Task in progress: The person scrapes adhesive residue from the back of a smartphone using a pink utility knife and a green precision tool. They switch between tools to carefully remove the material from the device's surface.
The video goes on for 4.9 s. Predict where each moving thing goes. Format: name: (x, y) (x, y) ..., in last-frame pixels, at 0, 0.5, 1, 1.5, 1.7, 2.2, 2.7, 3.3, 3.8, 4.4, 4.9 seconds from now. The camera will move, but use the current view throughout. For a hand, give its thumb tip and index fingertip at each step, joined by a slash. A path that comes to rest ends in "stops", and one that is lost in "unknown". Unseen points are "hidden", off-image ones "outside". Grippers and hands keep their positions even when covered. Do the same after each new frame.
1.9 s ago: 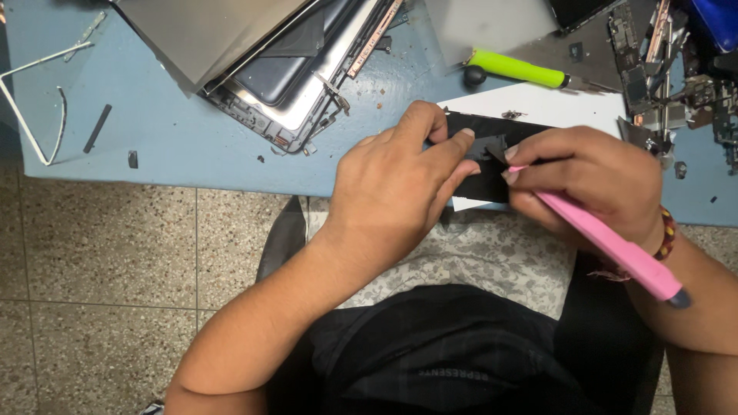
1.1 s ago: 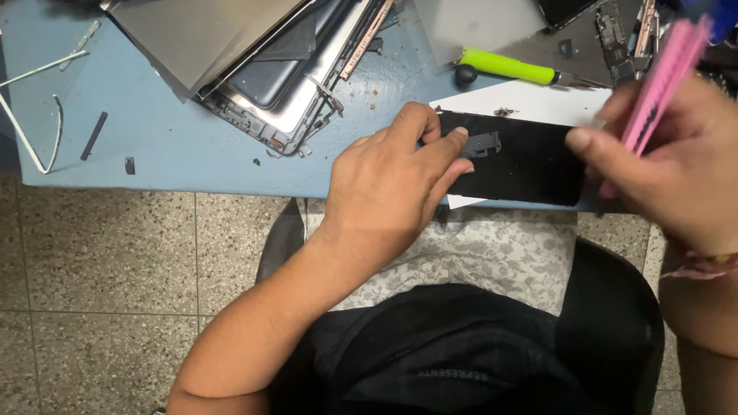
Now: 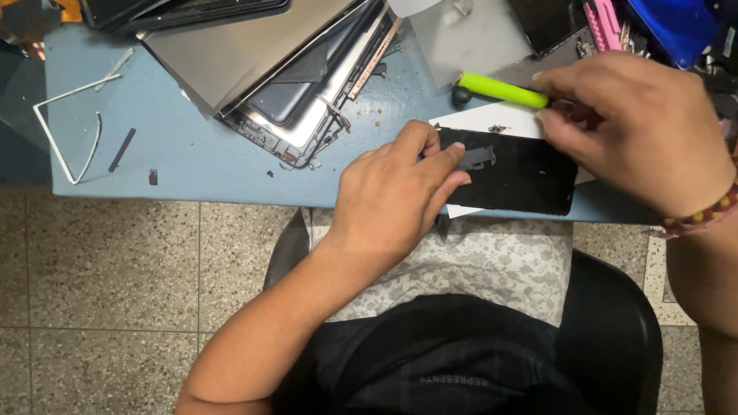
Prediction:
green precision screwdriver: (519, 96) (664, 138) (573, 200) (574, 201) (574, 200) (573, 203) (570, 206) (548, 228) (560, 222) stops
right hand: (540, 116)/(546, 79) (601, 142)/(613, 118) (504, 185)/(528, 181) (505, 185)/(529, 183) (506, 185)/(529, 182) (506, 190)/(529, 184) (503, 192)/(530, 188) (490, 205)/(514, 204) (492, 202)/(518, 200) stops

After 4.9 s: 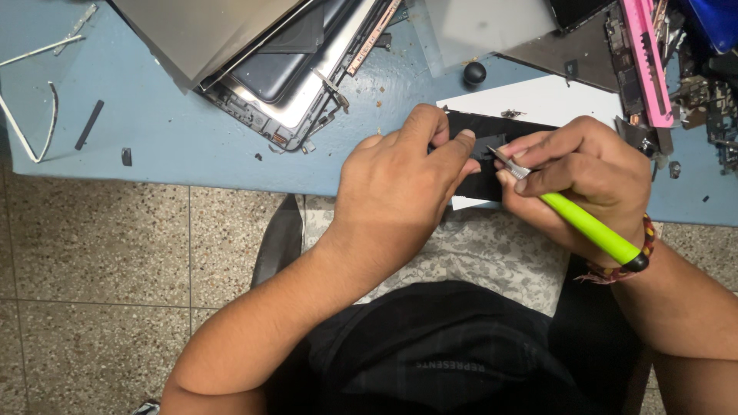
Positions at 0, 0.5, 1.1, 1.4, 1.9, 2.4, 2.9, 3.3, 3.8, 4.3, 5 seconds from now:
green precision screwdriver: (570, 211) (568, 206) (581, 193) (583, 192) (587, 191) (591, 187) (589, 190) (584, 195) (586, 195) (575, 195) (726, 176)
left hand: (475, 170)/(468, 137) (475, 174)/(466, 136) (474, 172)/(469, 134) (477, 171)/(470, 135) (476, 171)/(468, 135) (475, 169)/(467, 134) (476, 169)/(469, 132) (476, 171)/(470, 134) (476, 173)/(468, 136) (472, 171)/(467, 137) (461, 162)/(453, 146)
right hand: (496, 186)/(524, 184) (493, 182)/(520, 184) (503, 172)/(531, 176) (509, 173)/(539, 178) (507, 172)/(537, 177) (512, 166)/(538, 174) (511, 169)/(539, 175) (506, 173)/(535, 177) (501, 191)/(528, 181) (496, 181)/(517, 178) (668, 117)/(681, 112)

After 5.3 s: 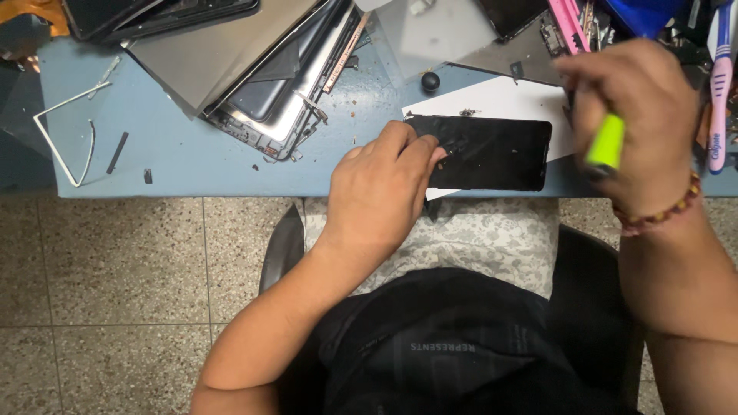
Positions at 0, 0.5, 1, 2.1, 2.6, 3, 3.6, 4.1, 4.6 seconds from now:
green precision screwdriver: (611, 129) (551, 103) (584, 148) (610, 157) (564, 127) (540, 98) (518, 107) stops
left hand: (443, 156)/(432, 147) (436, 158)/(430, 146) (437, 185)/(431, 151) stops
right hand: (579, 74)/(568, 63) (521, 85)/(528, 65) (533, 144)/(539, 122) (567, 152)/(554, 148) (553, 145)/(566, 115) (537, 116)/(551, 92) (520, 127)/(532, 101) (667, 9)/(671, 3) (645, 0)/outside

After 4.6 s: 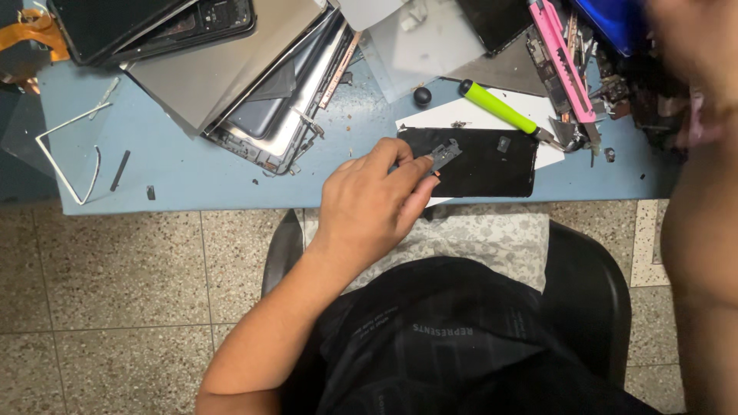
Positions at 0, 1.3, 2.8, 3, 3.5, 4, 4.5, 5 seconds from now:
green precision screwdriver: (510, 115) (439, 220) (435, 233) (438, 229) (431, 230) (445, 236) (456, 238) (446, 223)
metal tweezers: hidden hidden (514, 210) (517, 211) (517, 213) (503, 210) (511, 216) (583, 180)
left hand: (433, 186)/(430, 163) (428, 244)/(436, 209) (472, 237)/(474, 223) (479, 236)/(481, 212) (482, 234)/(486, 204) (495, 241)/(496, 213) (495, 246)/(503, 220) (489, 220)/(488, 201)
right hand: (630, 4)/outside (495, 240)/(487, 220) (542, 219)/(527, 226) (536, 223)/(523, 221) (522, 226)/(512, 214) (498, 253)/(491, 236) (509, 235)/(505, 203) (633, 171)/(631, 164)

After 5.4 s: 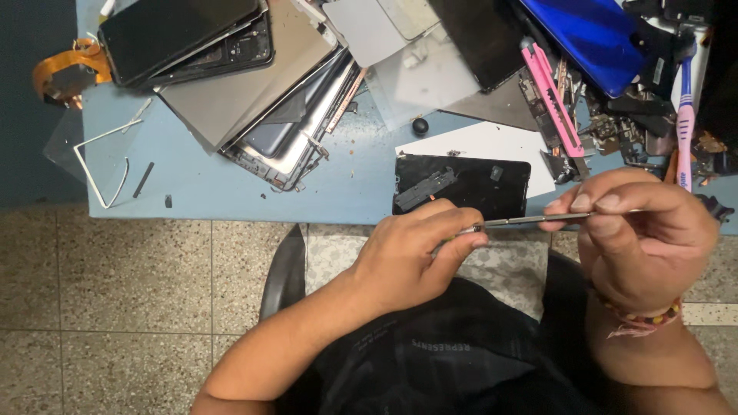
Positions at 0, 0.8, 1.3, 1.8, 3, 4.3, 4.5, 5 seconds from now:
green precision screwdriver: (459, 233) (468, 234) (469, 239) (467, 239) (482, 249) (481, 231) (483, 232) (475, 235)
metal tweezers: (559, 217) (560, 219) (554, 223) (548, 220) (577, 236) (515, 224) (517, 225) (511, 228)
left hand: (482, 241)/(483, 226) (486, 246)/(483, 230) (484, 253)/(481, 234) (482, 253)/(475, 242) (492, 265)/(481, 254) (494, 249)/(482, 221) (489, 248)/(483, 226) (480, 248)/(473, 234)
right hand: (607, 215)/(601, 203) (613, 208)/(609, 196) (587, 220)/(583, 204) (575, 219)/(571, 210) (618, 233)/(638, 214) (520, 227)/(520, 214) (531, 226)/(522, 214) (524, 230)/(518, 219)

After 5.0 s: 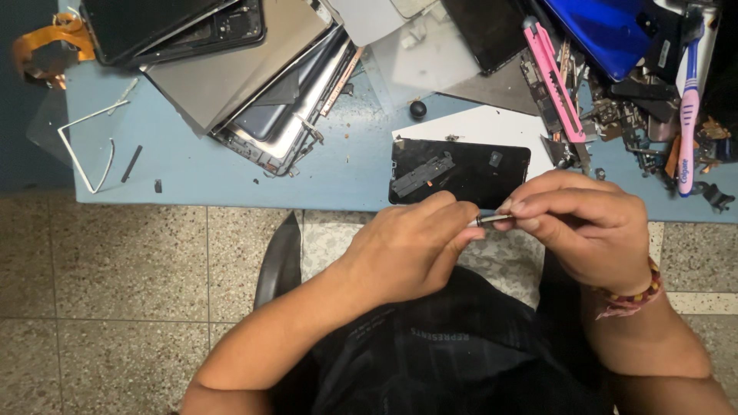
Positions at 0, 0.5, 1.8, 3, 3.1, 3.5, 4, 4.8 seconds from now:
green precision screwdriver: (473, 222) (475, 221) (482, 231) (563, 243) (583, 212) (554, 188) (538, 185) (537, 176)
left hand: (478, 236)/(471, 222) (486, 234)/(480, 215) (490, 251)/(478, 234) (498, 254)/(494, 245) (489, 244)/(477, 235) (436, 198)/(433, 174) (437, 194)/(433, 174) (426, 195)/(436, 169)
right hand: (522, 218)/(516, 207) (524, 214)/(520, 202) (503, 234)/(497, 221) (550, 247)/(561, 223) (577, 220)/(587, 195) (529, 190)/(543, 173) (507, 183)/(523, 176) (507, 179)/(524, 166)

